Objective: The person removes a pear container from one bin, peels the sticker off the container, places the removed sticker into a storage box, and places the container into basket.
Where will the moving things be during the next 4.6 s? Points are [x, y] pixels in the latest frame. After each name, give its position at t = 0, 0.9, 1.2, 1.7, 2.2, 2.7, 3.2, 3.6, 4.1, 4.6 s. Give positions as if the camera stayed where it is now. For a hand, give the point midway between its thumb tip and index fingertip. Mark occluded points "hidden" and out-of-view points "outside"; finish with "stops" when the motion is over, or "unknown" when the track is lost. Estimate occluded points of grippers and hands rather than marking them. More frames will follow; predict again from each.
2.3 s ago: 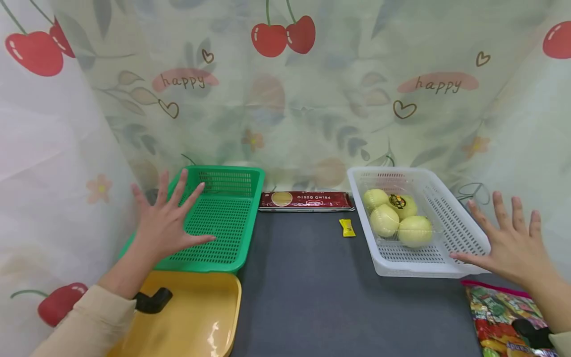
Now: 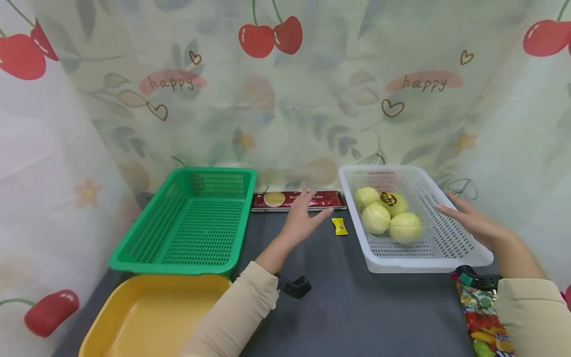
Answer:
left hand: [323, 197] [351, 205] [362, 209] [368, 215] [370, 220] [366, 222] stops
right hand: [437, 199] [423, 205] [423, 206] [422, 210] [419, 213] [412, 217] [407, 215] [407, 213] stops

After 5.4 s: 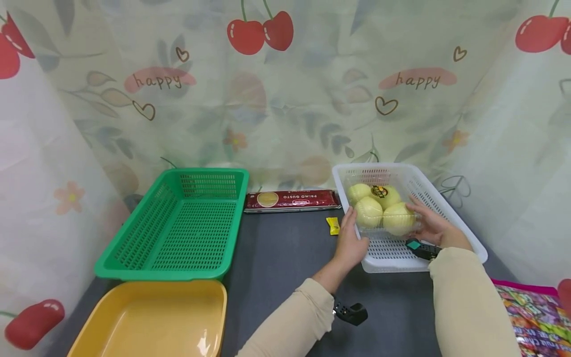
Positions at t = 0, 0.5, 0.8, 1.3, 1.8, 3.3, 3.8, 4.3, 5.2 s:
clear plastic container of pears: [382, 206] [383, 205] [384, 204] [388, 200] [393, 199] hidden hidden [346, 232] [333, 239]
black and gold fruit sticker: [379, 191] [380, 190] [383, 190] [387, 184] [393, 180] hidden hidden [343, 210] [326, 218]
left hand: [358, 222] [358, 222] [359, 222] [359, 222] [348, 209] [304, 168] [311, 177] [308, 196] [288, 213]
right hand: [403, 198] [408, 196] [410, 195] [415, 191] [424, 186] unknown

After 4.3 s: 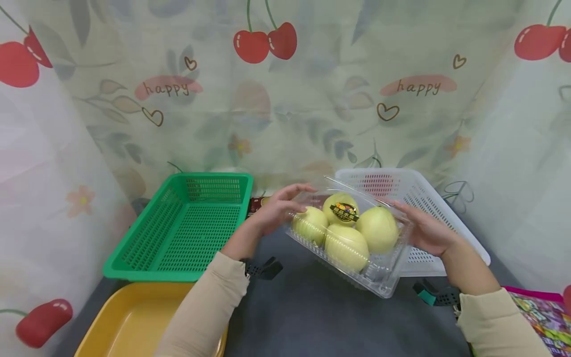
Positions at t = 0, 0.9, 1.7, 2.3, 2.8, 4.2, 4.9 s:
clear plastic container of pears: [348, 234] [335, 240] [320, 269] [316, 291] [314, 300] [308, 307] [307, 308]
black and gold fruit sticker: [344, 212] [328, 220] [312, 252] [309, 277] [307, 287] [301, 295] [300, 294]
left hand: [310, 199] [291, 215] [274, 252] [273, 279] [274, 291] [270, 300] [270, 299]
right hand: [382, 200] [367, 213] [351, 239] [346, 261] [345, 268] [336, 276] [336, 276]

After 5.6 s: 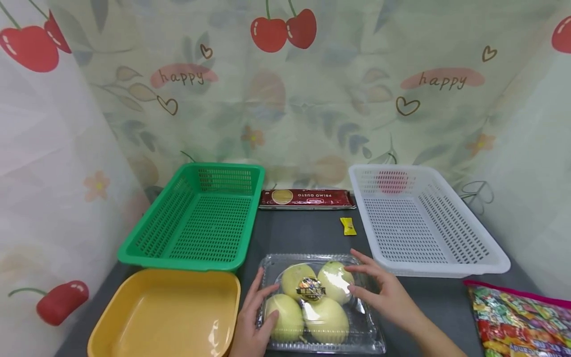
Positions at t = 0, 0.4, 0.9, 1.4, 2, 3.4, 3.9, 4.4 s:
right hand: [344, 273] [335, 275] [320, 273] [315, 274] stops

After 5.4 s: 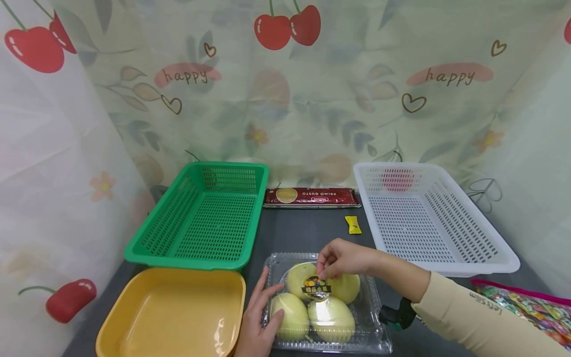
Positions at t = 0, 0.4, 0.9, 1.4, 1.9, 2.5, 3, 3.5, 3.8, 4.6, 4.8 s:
black and gold fruit sticker: [317, 288] [317, 287] [317, 280] [316, 281] [318, 277] [315, 274] [310, 273] [306, 273] [304, 274] [278, 274] [258, 280]
left hand: [284, 292] [284, 292] [284, 293] [284, 293] [284, 291] [280, 292] [235, 282] [152, 273] [136, 277] [137, 283] [136, 283]
right hand: [319, 274] [319, 273] [322, 265] [320, 266] [321, 263] [318, 261] [314, 259] [309, 259] [307, 261] [284, 259] [264, 264]

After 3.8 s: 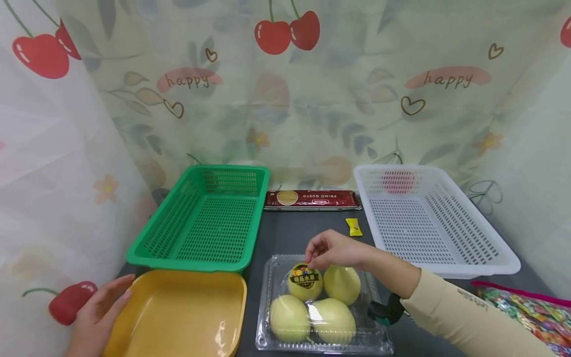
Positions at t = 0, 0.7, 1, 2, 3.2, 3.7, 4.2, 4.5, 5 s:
black and gold fruit sticker: [305, 276] [279, 275] [259, 281] [190, 295] [175, 299] [173, 300] [185, 323] stops
right hand: [308, 262] [285, 261] [265, 265] [199, 278] [182, 283] [178, 285] [174, 281] [175, 277] [196, 263]

